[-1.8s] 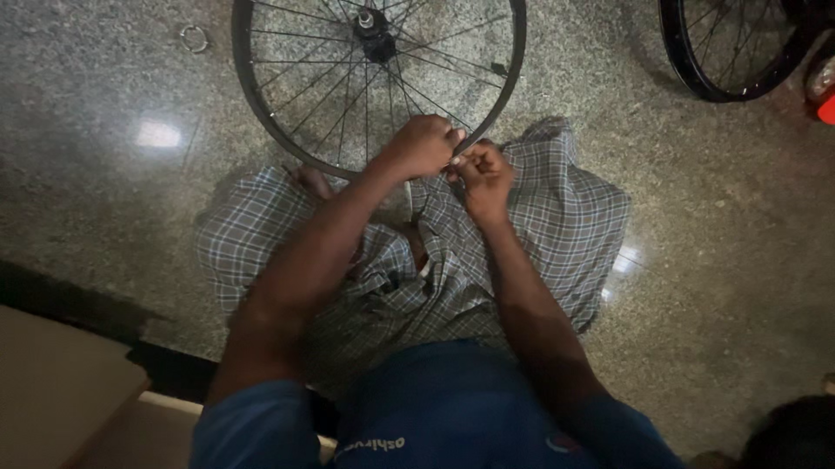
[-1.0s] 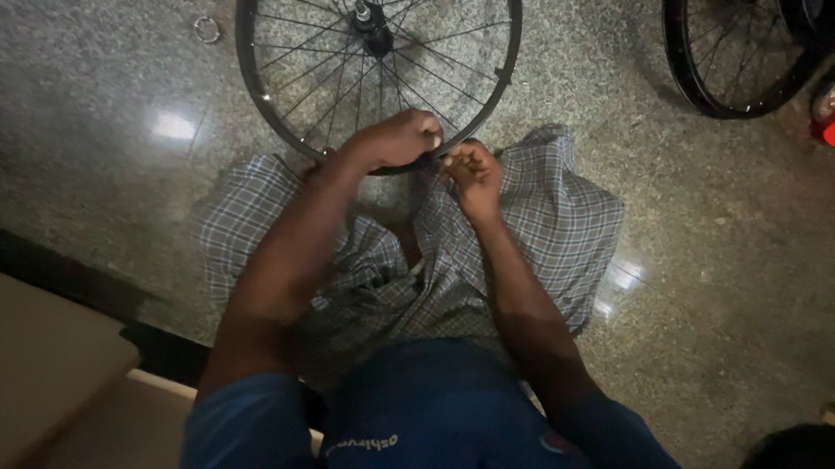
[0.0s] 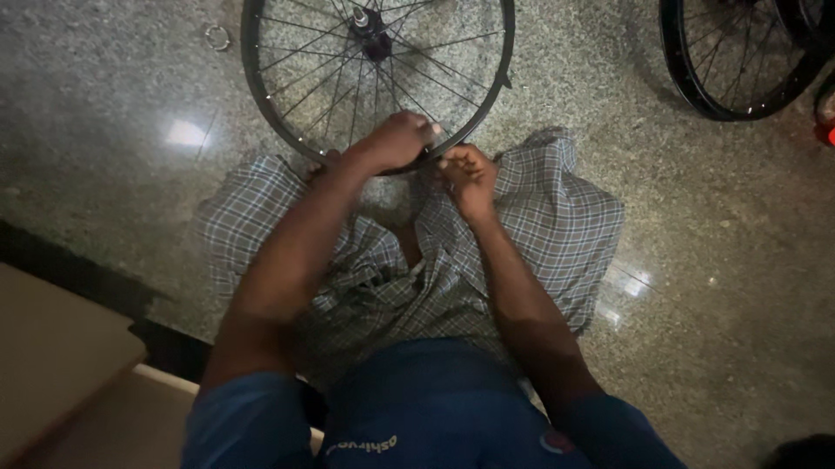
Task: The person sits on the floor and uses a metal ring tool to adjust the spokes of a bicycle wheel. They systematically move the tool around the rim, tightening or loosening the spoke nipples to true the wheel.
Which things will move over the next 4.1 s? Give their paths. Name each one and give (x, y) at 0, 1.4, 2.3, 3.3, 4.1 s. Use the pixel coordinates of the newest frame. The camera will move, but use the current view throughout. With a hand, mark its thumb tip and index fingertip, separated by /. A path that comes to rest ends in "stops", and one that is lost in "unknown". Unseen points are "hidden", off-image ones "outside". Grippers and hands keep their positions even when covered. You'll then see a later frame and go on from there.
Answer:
black spoked bicycle wheel without tire: (376, 40) (367, 46) (361, 44) (352, 49) (352, 50)
left hand: (439, 126)/(424, 140) (404, 155)/(404, 149) (403, 80)/(389, 66) (398, 94)/(404, 99) (417, 142)/(404, 134)
right hand: (444, 163)/(446, 159) (464, 148)/(461, 145) (453, 145)/(455, 151) (448, 144)/(447, 139) (509, 117)/(514, 107)

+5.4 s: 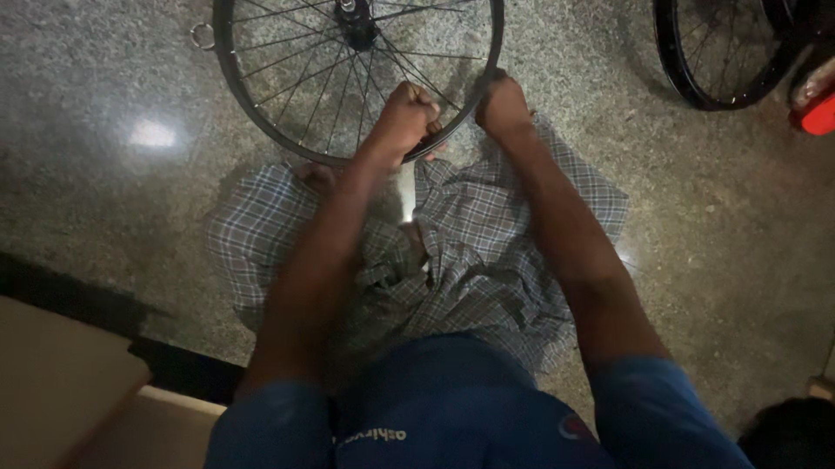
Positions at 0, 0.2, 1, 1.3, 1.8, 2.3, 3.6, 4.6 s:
left hand: (436, 105)/(428, 101) (436, 106)/(427, 101) (439, 108)/(424, 100) (435, 94)/(426, 94) (441, 101)/(428, 102) (438, 102)/(427, 105) (449, 115)/(430, 132) (448, 120)/(433, 133)
right hand: (483, 99)/(480, 91) (504, 77)/(503, 79) (515, 120)/(514, 120) (479, 133)/(479, 127) (458, 136)/(464, 133) stops

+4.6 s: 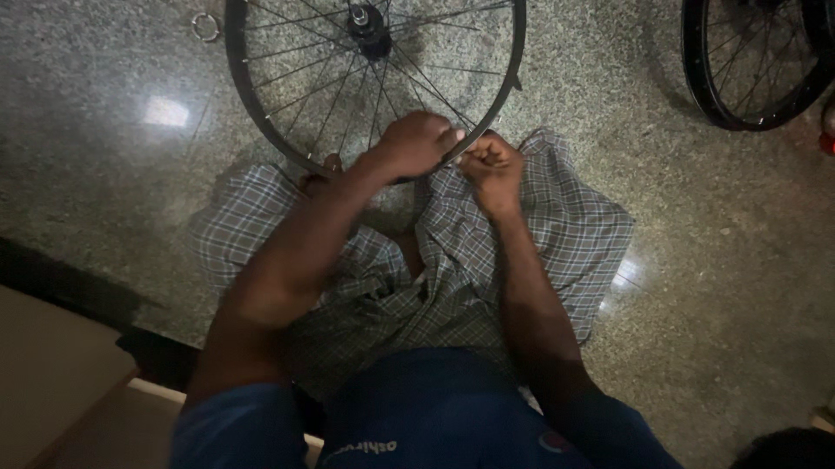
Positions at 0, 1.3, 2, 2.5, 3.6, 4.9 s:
black spoked bicycle wheel without tire: (373, 36) (360, 38) (362, 37) (357, 45) (354, 43) (362, 45)
left hand: (455, 136)/(438, 147) (426, 165)/(416, 152) (448, 129)/(444, 122) (451, 130)/(448, 144) (451, 131)/(450, 141) (457, 132)/(452, 143)
right hand: (461, 156)/(465, 148) (418, 187)/(415, 173) (489, 131)/(494, 131) (478, 139)/(489, 141) (456, 158)/(459, 158) (464, 153)/(475, 146)

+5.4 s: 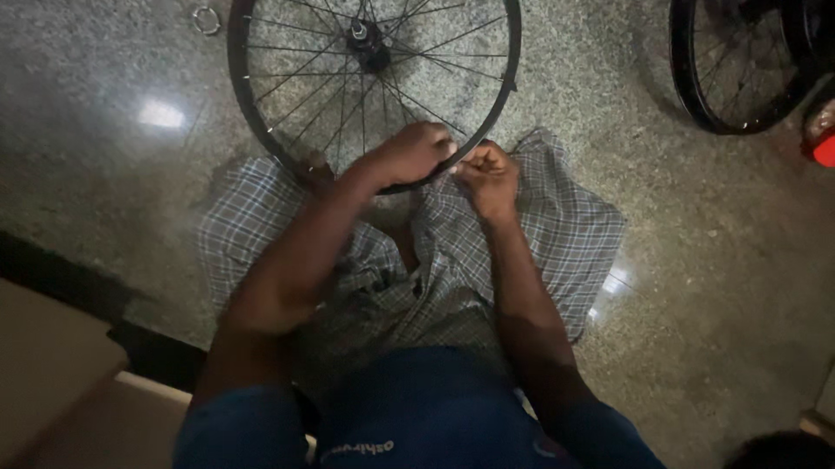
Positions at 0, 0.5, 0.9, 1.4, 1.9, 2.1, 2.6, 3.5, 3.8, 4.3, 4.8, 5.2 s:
black spoked bicycle wheel without tire: (372, 52) (376, 41) (374, 43) (369, 44) (372, 37) (371, 36) (374, 32) (383, 32) (383, 28) (377, 41) (379, 46) (369, 11)
left hand: (451, 145)/(444, 153) (445, 136)/(446, 140) (447, 143)/(446, 149) (453, 136)/(436, 149) (446, 144)/(441, 148) (452, 135)/(437, 145) (439, 146)/(436, 152) (445, 144)/(437, 149) (453, 138)/(433, 153) (423, 161)/(407, 170) (422, 108)/(406, 98) (418, 53)/(395, 28)
right hand: (456, 164)/(463, 157) (453, 158)/(459, 154) (452, 159)/(457, 155) (449, 163)/(453, 161) (454, 161)/(458, 159) (455, 159)/(457, 155) (452, 160)/(457, 156) (448, 164)/(453, 160) (449, 166)/(453, 162) (526, 132)/(523, 120) (503, 131)/(504, 125) (479, 137)/(481, 134)

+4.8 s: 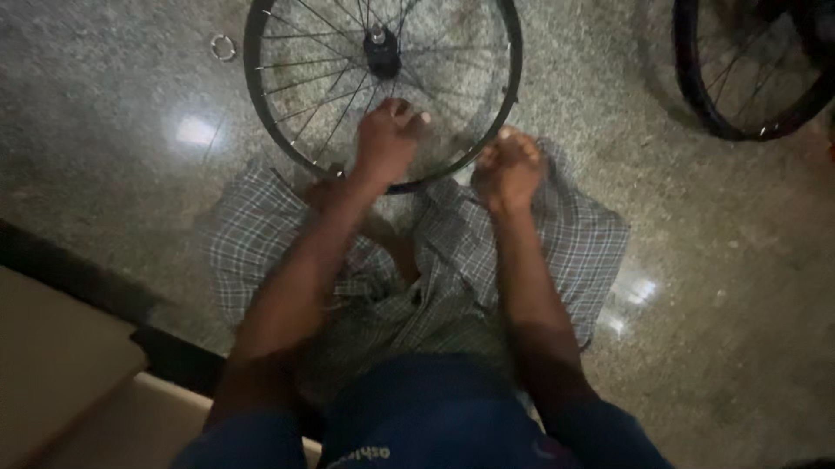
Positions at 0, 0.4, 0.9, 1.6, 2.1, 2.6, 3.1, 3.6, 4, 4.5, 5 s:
black spoked bicycle wheel without tire: (382, 57) (372, 25) (365, 26) (372, 25) (356, 42) (355, 41) (357, 43) (355, 47) (362, 55) (368, 53) (369, 56)
left hand: (425, 115)/(409, 106) (420, 62)/(397, 40) (404, 72)/(415, 80) (426, 144)/(423, 142) (444, 121)/(432, 111) (441, 126)/(429, 120) (448, 125)/(435, 124) (436, 134)/(424, 127) (452, 136)/(434, 154) (441, 148)/(440, 155) (446, 147)/(438, 161)
right hand: (505, 135)/(506, 130) (482, 142)/(484, 139) (466, 144)/(470, 139) (481, 140)/(486, 131) (457, 150)/(462, 149) (461, 152)/(461, 148) (456, 152)/(461, 152) (448, 156)/(453, 149) (455, 160)/(458, 153) stops

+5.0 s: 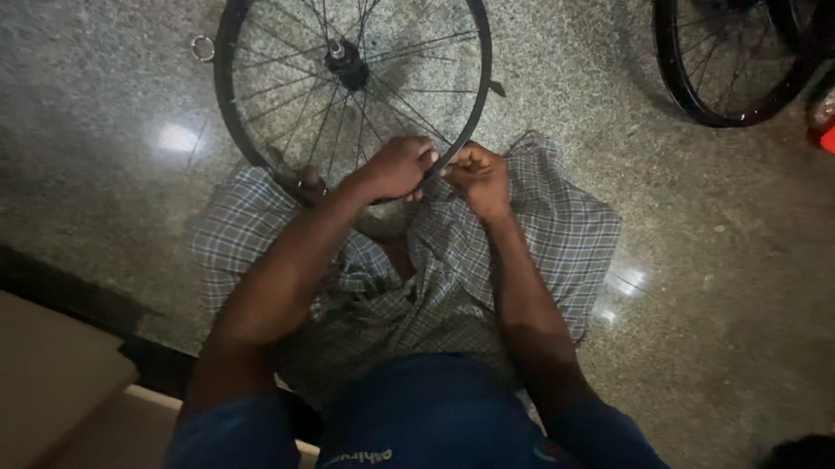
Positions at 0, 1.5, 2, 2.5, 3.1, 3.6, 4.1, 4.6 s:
left hand: (436, 155)/(428, 169) (433, 147)/(425, 163) (437, 160)/(434, 156) (420, 157)/(429, 149) (441, 156)/(432, 156) (429, 149)/(424, 150) (433, 141)/(425, 145) (436, 145)/(437, 155)
right hand: (444, 169)/(448, 159) (449, 160)/(452, 156) (482, 132)/(485, 127) (457, 148)/(465, 133) (466, 151)/(469, 147) (499, 143)/(500, 138) (454, 169)/(453, 162) (447, 167)/(449, 167)

